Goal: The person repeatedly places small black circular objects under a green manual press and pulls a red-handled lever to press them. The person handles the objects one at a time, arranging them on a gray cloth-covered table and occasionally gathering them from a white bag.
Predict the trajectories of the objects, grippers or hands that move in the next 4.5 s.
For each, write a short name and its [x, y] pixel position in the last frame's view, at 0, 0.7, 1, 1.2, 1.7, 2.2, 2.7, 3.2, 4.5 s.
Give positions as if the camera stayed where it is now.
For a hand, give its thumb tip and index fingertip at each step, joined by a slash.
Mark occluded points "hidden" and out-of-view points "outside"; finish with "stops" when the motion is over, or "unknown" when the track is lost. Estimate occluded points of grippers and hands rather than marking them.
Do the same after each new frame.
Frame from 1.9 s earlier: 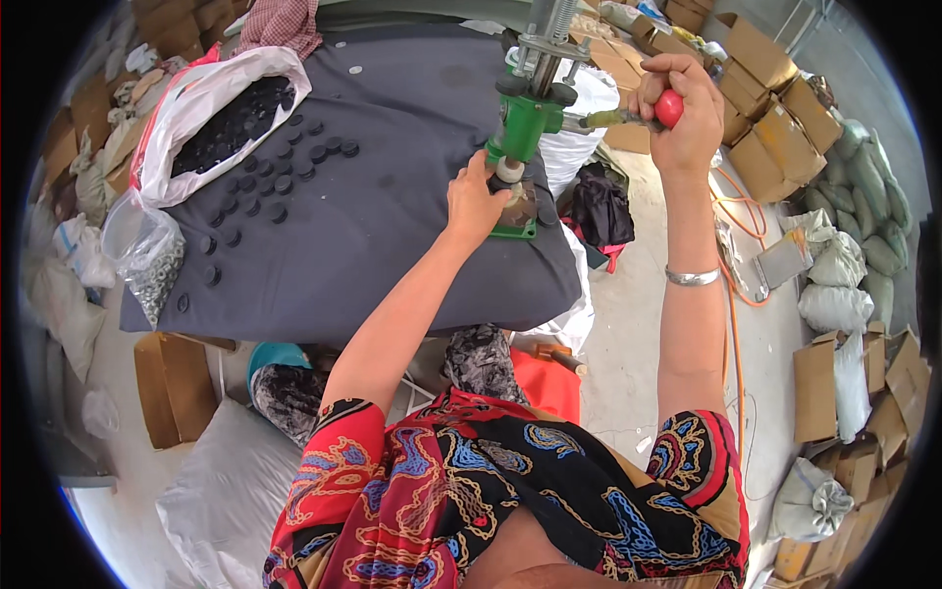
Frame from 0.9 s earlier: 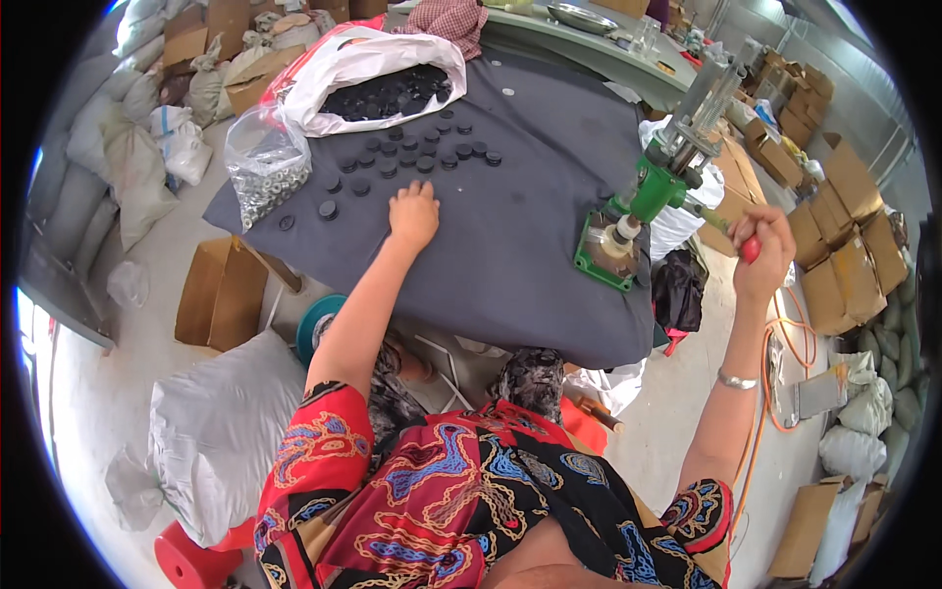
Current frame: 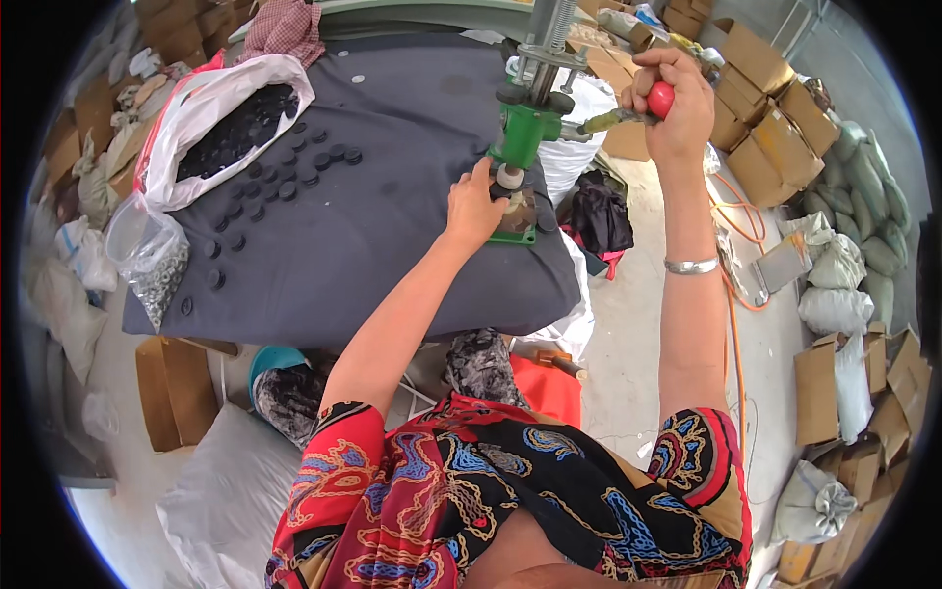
press lever with red knob: [630, 112] [601, 202] [615, 149] [618, 147] [619, 147] [608, 140] [628, 119] [621, 113] [603, 164]
black round cap: [215, 278] [215, 278] [215, 278] [215, 278] [215, 278] [215, 278] [318, 256] [469, 203] [493, 189]
left hand: [502, 202]/[488, 161] [363, 189]/[346, 163] [245, 222]/[226, 208] [244, 227]/[228, 210] [299, 220]/[288, 196] [340, 203]/[333, 177] [333, 263]/[319, 240] [477, 214]/[463, 175] [504, 197]/[479, 160]
right hand: [666, 68]/[637, 61] [615, 233]/[601, 224] [658, 138]/[636, 132] [664, 133]/[645, 127] [669, 133]/[650, 126] [653, 119]/[627, 110] [669, 76]/[643, 64] [658, 67]/[629, 58] [637, 174]/[613, 167]

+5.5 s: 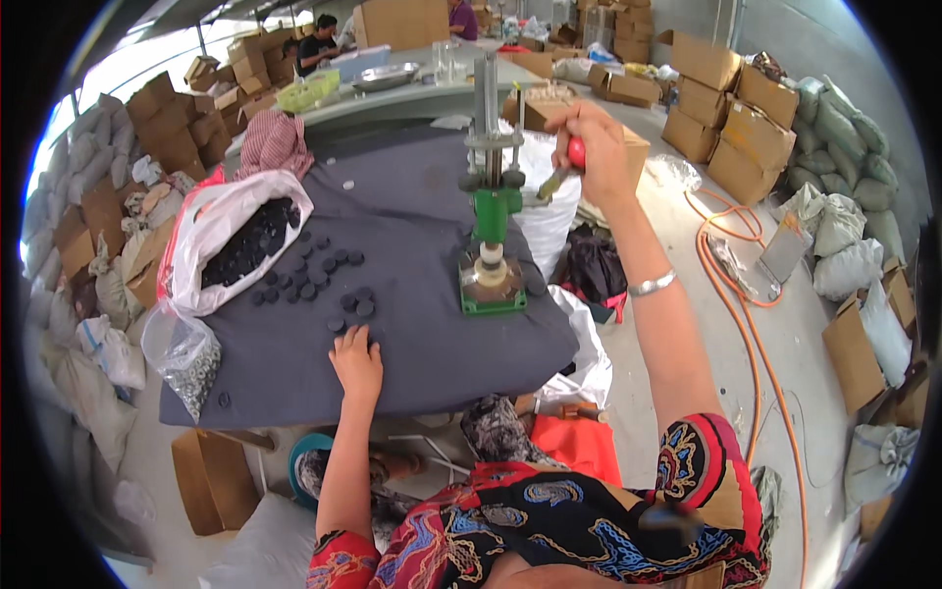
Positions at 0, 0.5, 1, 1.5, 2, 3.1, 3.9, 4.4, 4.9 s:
press lever with red knob: [561, 172] [561, 170] [562, 171] [560, 190] [556, 252] [559, 181] [559, 182] [559, 185] [554, 257]
black round cap: [355, 328] [376, 332] [471, 269] [484, 262] hidden hidden hidden hidden hidden
black round cap: [365, 308] [365, 308] [365, 308] [365, 308] [365, 308] [393, 297] [461, 277] [483, 263] [473, 271]
left hand: [374, 348]/[365, 329] [389, 338]/[370, 313] [481, 277]/[458, 241] [498, 268]/[466, 234] [442, 274]/[426, 249] [408, 311]/[409, 291] [473, 285]/[452, 252] [496, 271]/[463, 238] [482, 275]/[457, 243]
right hand: [571, 124]/[551, 129] [578, 113]/[555, 119] [580, 116]/[553, 118] [587, 152]/[560, 152] [563, 294]/[552, 291] [581, 134]/[558, 139] [581, 134]/[556, 136] [584, 142]/[559, 144] [563, 303]/[553, 299]

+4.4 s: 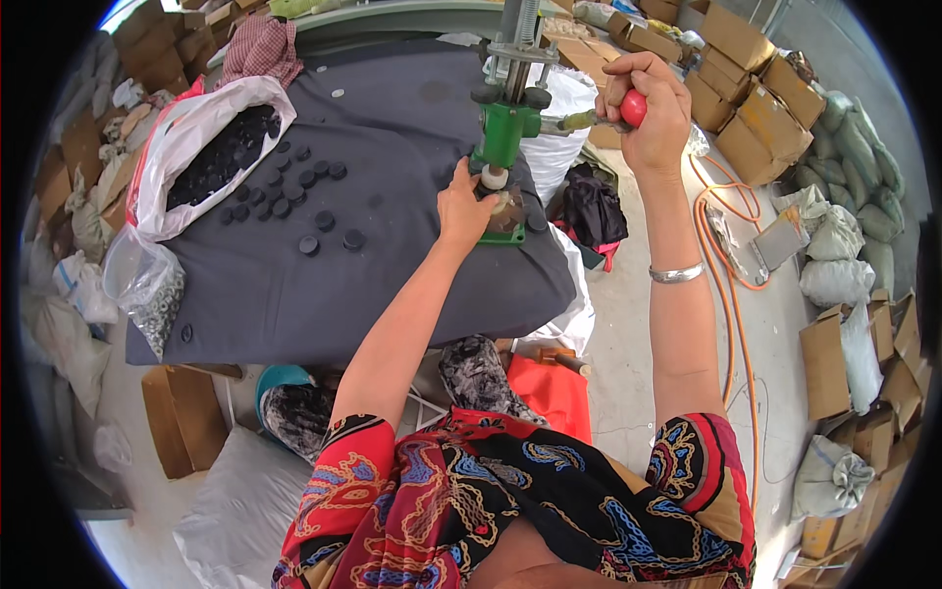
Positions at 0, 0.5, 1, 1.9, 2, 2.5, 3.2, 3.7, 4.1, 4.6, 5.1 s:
press lever with red knob: [599, 116] [576, 196] [592, 145] [596, 109] [597, 108] [596, 110] [600, 112] [600, 112] [596, 94] [600, 101] [575, 195]
black round cap: [353, 240] [353, 240] [366, 243] [389, 249] [418, 219] [394, 253] hidden hidden [467, 197] [485, 188] hidden
left hand: [496, 199]/[463, 158] [479, 202]/[456, 163] [401, 251]/[390, 226] [402, 244]/[399, 226] [429, 223]/[424, 204] [394, 255]/[393, 235] [401, 263]/[401, 241] [405, 262]/[402, 233] [470, 210]/[456, 168] [496, 197]/[471, 155] [436, 201]/[422, 166]
right hand: [637, 75]/[607, 70] [577, 249]/[566, 243] [618, 138]/[596, 136] [639, 58]/[608, 52] [637, 58]/[606, 50] [646, 57]/[619, 57] [653, 65]/[621, 55] [643, 61]/[612, 54] [634, 34]/[609, 38] [638, 48]/[608, 44] [580, 238]/[568, 234]

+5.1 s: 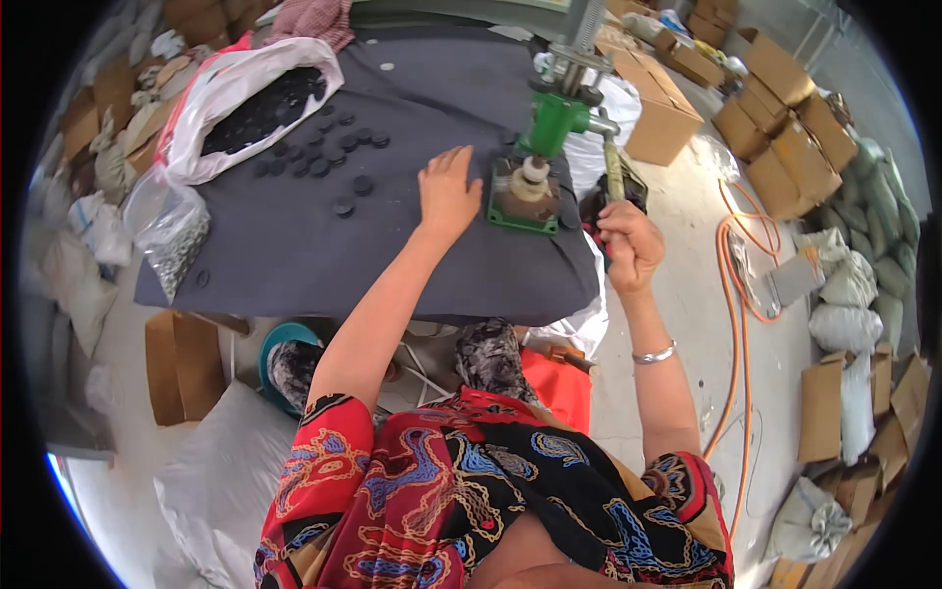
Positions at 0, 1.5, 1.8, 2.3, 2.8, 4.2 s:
press lever with red knob: [615, 191] [647, 106] [649, 106] [617, 186] [637, 144] [615, 186]
black round cap: [362, 184] [509, 176] [523, 173] [520, 177] hidden hidden
black round cap: [343, 206] [343, 206] [343, 206] [343, 206] [344, 205] [522, 180]
left hand: [475, 182]/[466, 145] [514, 189]/[499, 149] [524, 187]/[508, 148] [523, 190]/[505, 148] [354, 215]/[345, 196] [530, 192]/[512, 152]
right hand: [615, 233]/[604, 227] [685, 62]/[657, 55] [686, 62]/[659, 55] [623, 223]/[610, 215] [671, 138]/[649, 132] [621, 228]/[608, 218]

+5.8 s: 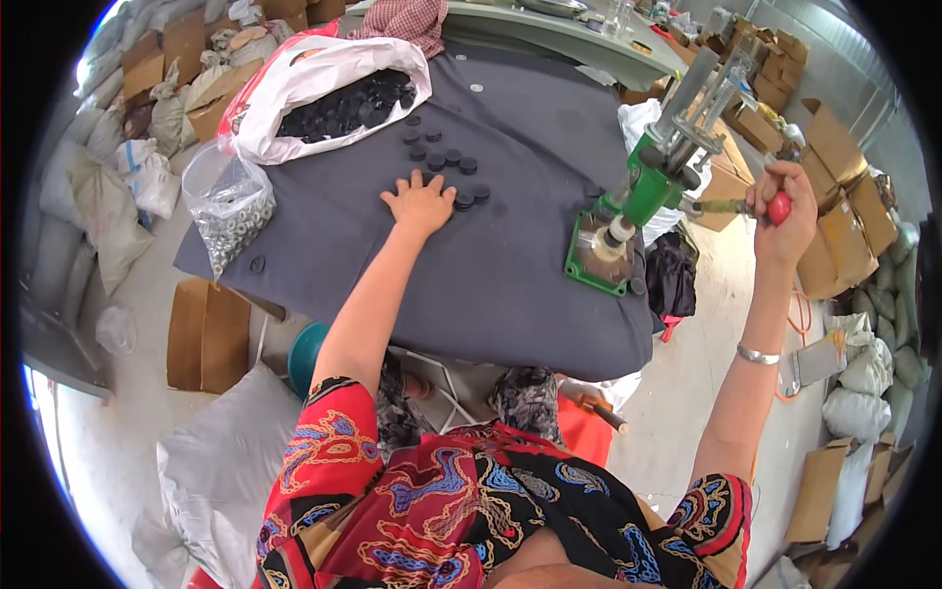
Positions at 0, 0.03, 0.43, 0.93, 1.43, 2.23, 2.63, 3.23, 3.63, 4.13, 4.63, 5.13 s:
press lever with red knob: [740, 206] [739, 205] [739, 205] [742, 203] [737, 202] [727, 224] [695, 273] [734, 205] [736, 206] [717, 240] [705, 258] [694, 277]
black round cap: hidden hidden [401, 202] [411, 208] [569, 234] [596, 232] hidden hidden hidden hidden hidden hidden
black round cap: [480, 193] [480, 193] [480, 193] [480, 193] [480, 193] [480, 193] [501, 209] [534, 236] [603, 237] [606, 236] hidden hidden
black round cap: [464, 200] [466, 201] [472, 208] [472, 208] [472, 208] [472, 208] [472, 208] [472, 208] [472, 208] [472, 208] [469, 202] [516, 238]
left hand: [446, 191]/[434, 178] [452, 195]/[439, 182] [389, 209]/[387, 187] [412, 216]/[411, 195] [571, 249]/[571, 206] [604, 243]/[590, 199] [513, 193]/[510, 170] [526, 243]/[531, 220] [597, 246]/[593, 201] [599, 243]/[589, 195] [472, 213]/[471, 205] [507, 242]/[508, 217]
right hand: [789, 179]/[769, 166] [787, 177]/[767, 163] [784, 175]/[764, 159] [787, 172]/[767, 157] [779, 165]/[760, 158] [764, 211]/[744, 198] [686, 310]/[676, 302] [774, 169]/[753, 155] [776, 170]/[752, 155] [745, 252]/[722, 239] [709, 282]/[695, 274] [683, 317]/[673, 308]

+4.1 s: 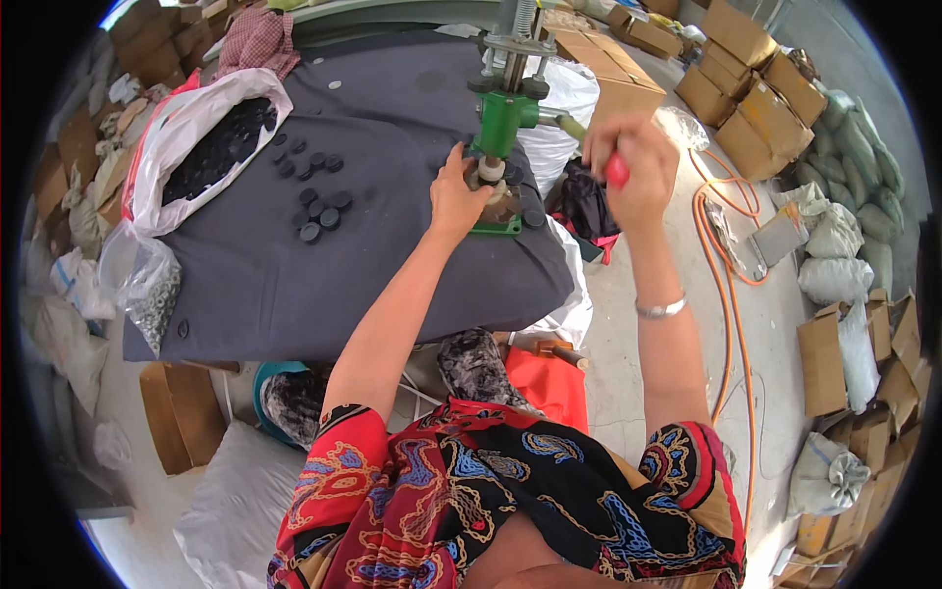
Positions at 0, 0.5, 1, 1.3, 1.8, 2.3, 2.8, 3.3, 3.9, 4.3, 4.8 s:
press lever with red knob: [587, 140] [584, 164] [579, 188] [583, 166] [601, 102] [574, 184] [587, 143] [599, 95] [601, 92] [598, 106] [574, 178]
black round cap: [340, 200] [342, 193] [394, 212] [434, 195] [484, 177] [481, 182] hidden hidden hidden hidden hidden
black round cap: [330, 218] [330, 218] [330, 218] [330, 218] [330, 218] [347, 219] [365, 220] [384, 222] [481, 182] [488, 176] hidden
left hand: [488, 188]/[462, 145] [358, 202]/[356, 195] [398, 219]/[391, 194] [442, 203]/[426, 168] [493, 187]/[466, 148] [483, 186]/[462, 147] [368, 225]/[350, 210] [388, 229]/[379, 207] [484, 193]/[463, 149] [495, 186]/[464, 144] [391, 194]/[370, 167]
right hand: [626, 142]/[594, 137] [597, 188]/[579, 185] [581, 235]/[567, 229] [597, 186]/[580, 182] [633, 56]/[602, 53] [572, 237]/[559, 228] [609, 147]/[589, 147] [623, 41]/[599, 40] [631, 39]/[600, 36] [635, 67]/[605, 61] [579, 225]/[567, 220]

